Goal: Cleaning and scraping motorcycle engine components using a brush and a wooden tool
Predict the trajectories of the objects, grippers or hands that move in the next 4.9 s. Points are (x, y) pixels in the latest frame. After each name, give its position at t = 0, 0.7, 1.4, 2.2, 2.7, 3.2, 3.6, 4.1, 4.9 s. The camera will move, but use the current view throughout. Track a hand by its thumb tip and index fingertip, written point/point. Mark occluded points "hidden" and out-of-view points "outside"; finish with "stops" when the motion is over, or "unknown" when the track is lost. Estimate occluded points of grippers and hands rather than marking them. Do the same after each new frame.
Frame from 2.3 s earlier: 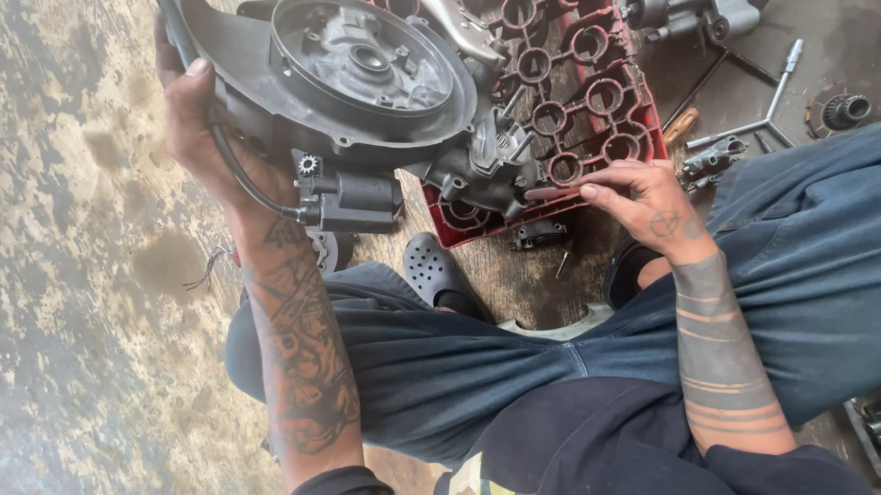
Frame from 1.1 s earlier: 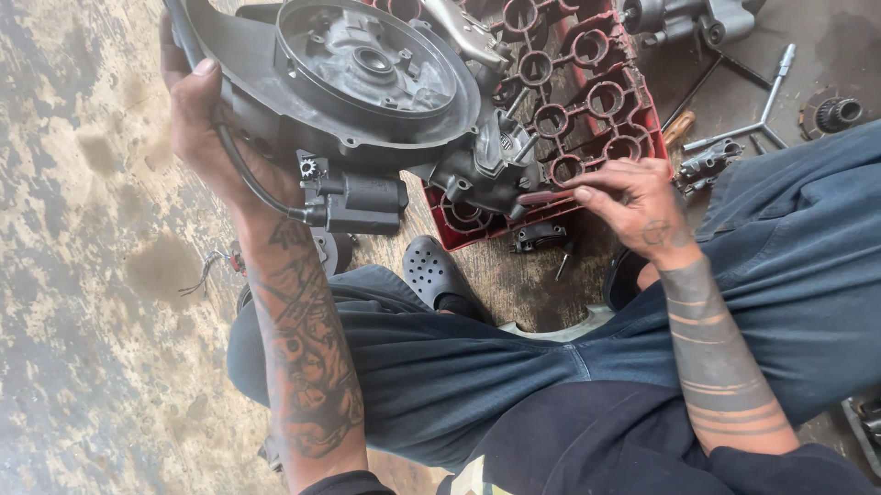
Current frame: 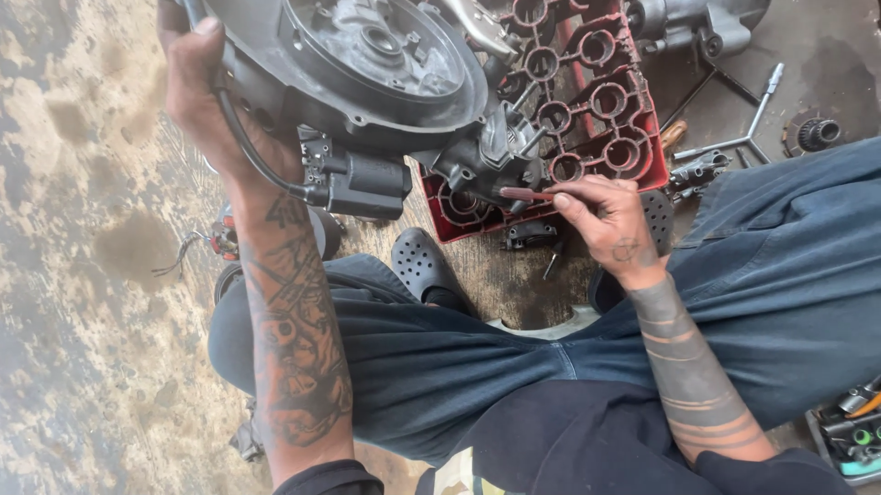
grey engine crankcase half with starter motor: (374, 88) (362, 93) (356, 100) (348, 100) (350, 108) (360, 111) (359, 110) (360, 109) (345, 101)
red-handled small brush: (551, 198) (549, 192) (496, 193) (496, 202) (523, 235) (524, 247) (494, 204) (507, 157) (519, 94)
left hand: (213, 36)/outside (210, 47)/(225, 18) (210, 49)/(195, 2) (203, 53)/outside (215, 62)/(184, 6) (230, 63)/(183, 3) (218, 68)/(168, 4) (236, 48)/outside (233, 58)/(189, 8)
right hand: (558, 201)/(552, 193) (564, 200)/(558, 193) (507, 217)/(524, 230) (512, 227)/(530, 240) (541, 254)/(559, 264) (539, 270)/(560, 278) (507, 226)/(521, 228) (511, 138)/(525, 126) (524, 82)/(530, 70)

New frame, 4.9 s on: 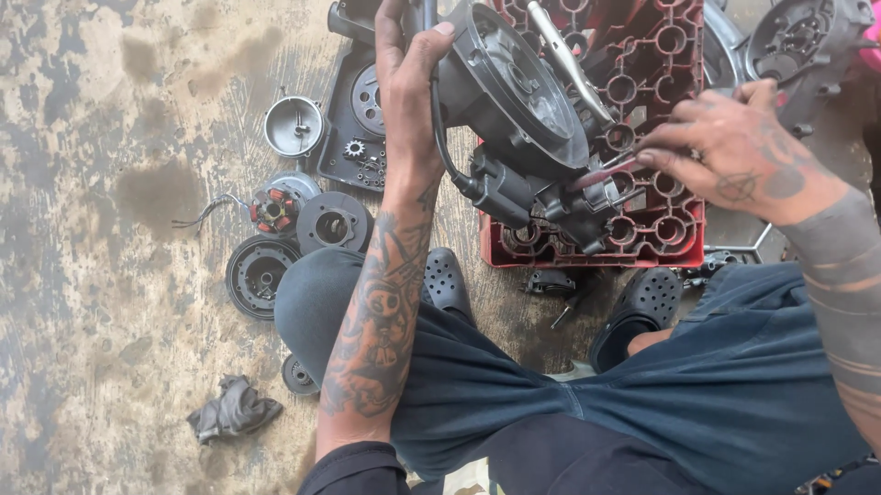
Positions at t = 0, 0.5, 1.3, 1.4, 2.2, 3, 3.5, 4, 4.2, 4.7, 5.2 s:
grey engine crankcase half with starter motor: (507, 115) (502, 107) (497, 99) (496, 102) (488, 105) (489, 111) (490, 103) stops
red-handled small brush: (633, 165) (638, 145) (622, 167) (622, 155) (573, 182) (615, 158) (638, 143) (623, 152) (641, 117) (644, 144) (644, 173)
left hand: (441, 42)/outside (427, 48)/outside (421, 49)/outside (418, 51)/outside (415, 48)/outside (417, 51)/outside stops
right hand: (646, 158)/(649, 149) (648, 142)/(650, 126) (631, 156)/(631, 146) (632, 150)/(646, 140) (567, 175)/(577, 174) (622, 157)/(642, 149) (647, 142)/(667, 134) (633, 145)/(650, 138) (650, 113)/(671, 105) (660, 142)/(672, 127) (657, 175)/(672, 159)

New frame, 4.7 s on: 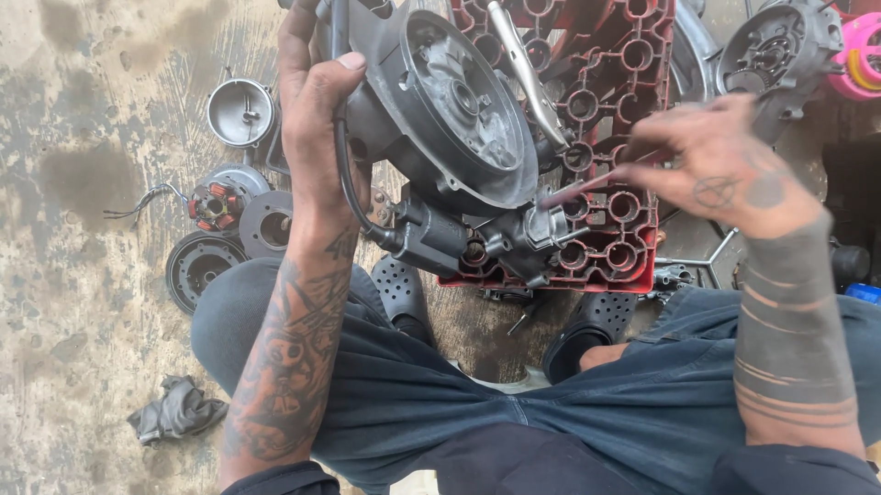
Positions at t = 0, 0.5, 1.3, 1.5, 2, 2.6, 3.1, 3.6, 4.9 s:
red-handled small brush: (606, 179) (603, 218) (602, 210) (616, 213) (629, 213) (601, 215) (624, 192) (620, 174) (600, 173)
right hand: (622, 180)/(636, 162) (616, 223)/(633, 205) (614, 210)/(629, 198) (631, 210)/(650, 205) (648, 210)/(661, 202) (619, 212)/(633, 206) (636, 192)/(651, 177) (629, 170)/(650, 156) (615, 175)/(626, 167)

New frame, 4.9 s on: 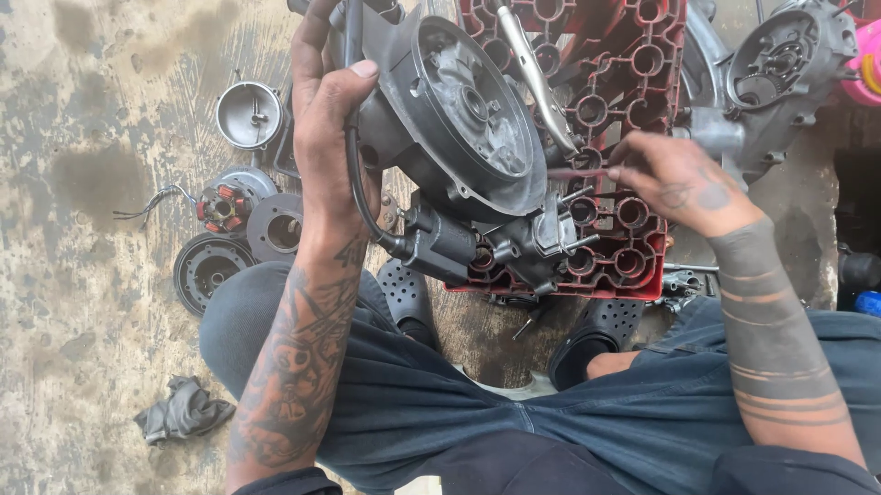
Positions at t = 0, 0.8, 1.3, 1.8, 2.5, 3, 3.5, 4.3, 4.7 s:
grey engine crankcase half with starter motor: (460, 143) (454, 145) (446, 191) (497, 208) (494, 207) (487, 202) (465, 195) (463, 194) (443, 205)
red-handled small brush: (600, 172) (587, 193) (595, 230) (612, 305) (628, 248) (555, 360) (485, 331) stops
left hand: (364, 85)/outside (356, 79)/outside (376, 113)/(317, 1) (482, 119)/outside (445, 122)/(385, 1) (366, 141)/(387, 115) (389, 141)/(319, 24) (415, 206)/(376, 99) (402, 244)/(303, 123)
right hand: (615, 174)/(626, 166) (610, 206)/(615, 202) (616, 242)/(618, 213) (648, 239)/(644, 217) (636, 278)/(652, 266) (562, 364)/(580, 360) (532, 354)/(534, 340) (547, 148)/(563, 133) (516, 154)/(548, 124)

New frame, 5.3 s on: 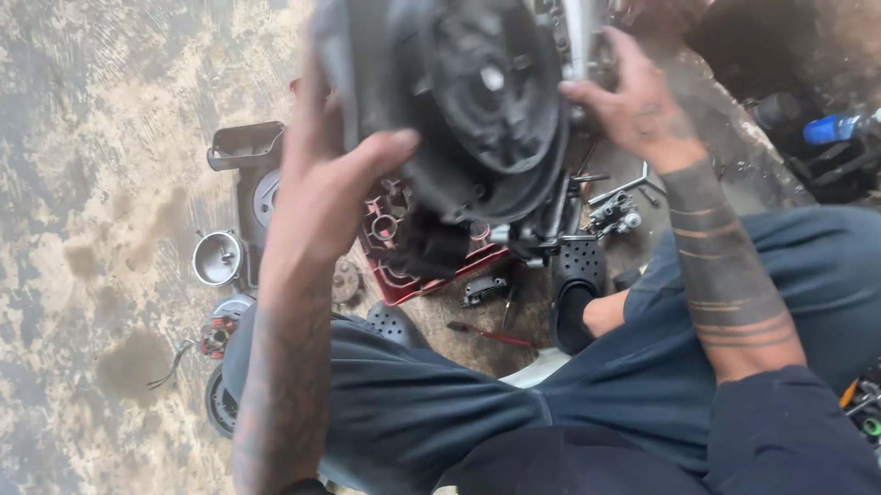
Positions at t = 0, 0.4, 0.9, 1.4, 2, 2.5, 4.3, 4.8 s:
grey engine crankcase half with starter motor: (468, 117) (636, 61) (634, 84) (606, 94) (596, 98) (583, 109) (569, 120) (569, 120)
left hand: (404, 153)/(332, 8) (644, 11)/(627, 31) (615, 41)/outside (577, 53)/(600, 17) (552, 55)/(564, 42) (539, 58)/outside (299, 317)/(240, 288) (298, 323)/(242, 288)
right hand: (568, 91)/(601, 29) (687, 91)/(700, 87) (638, 147)/(651, 154) (614, 158)/(634, 170) stops

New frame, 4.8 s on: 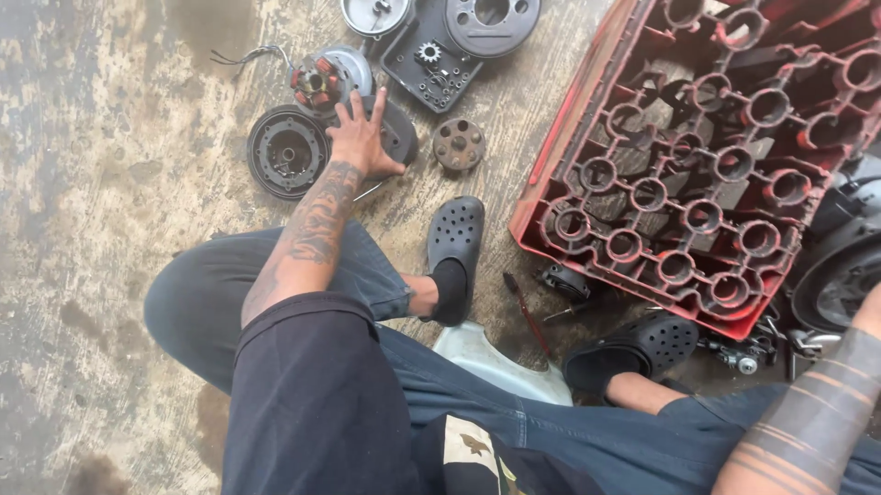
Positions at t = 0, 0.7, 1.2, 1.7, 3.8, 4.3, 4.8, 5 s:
dark finned engine cylinder: (381, 138) (395, 177) (695, 308) (768, 282) hidden (734, 231) stops
left hand: (401, 170)/(382, 87) (387, 227)/(411, 122) (646, 404)/outside (685, 338)/(806, 207) unknown

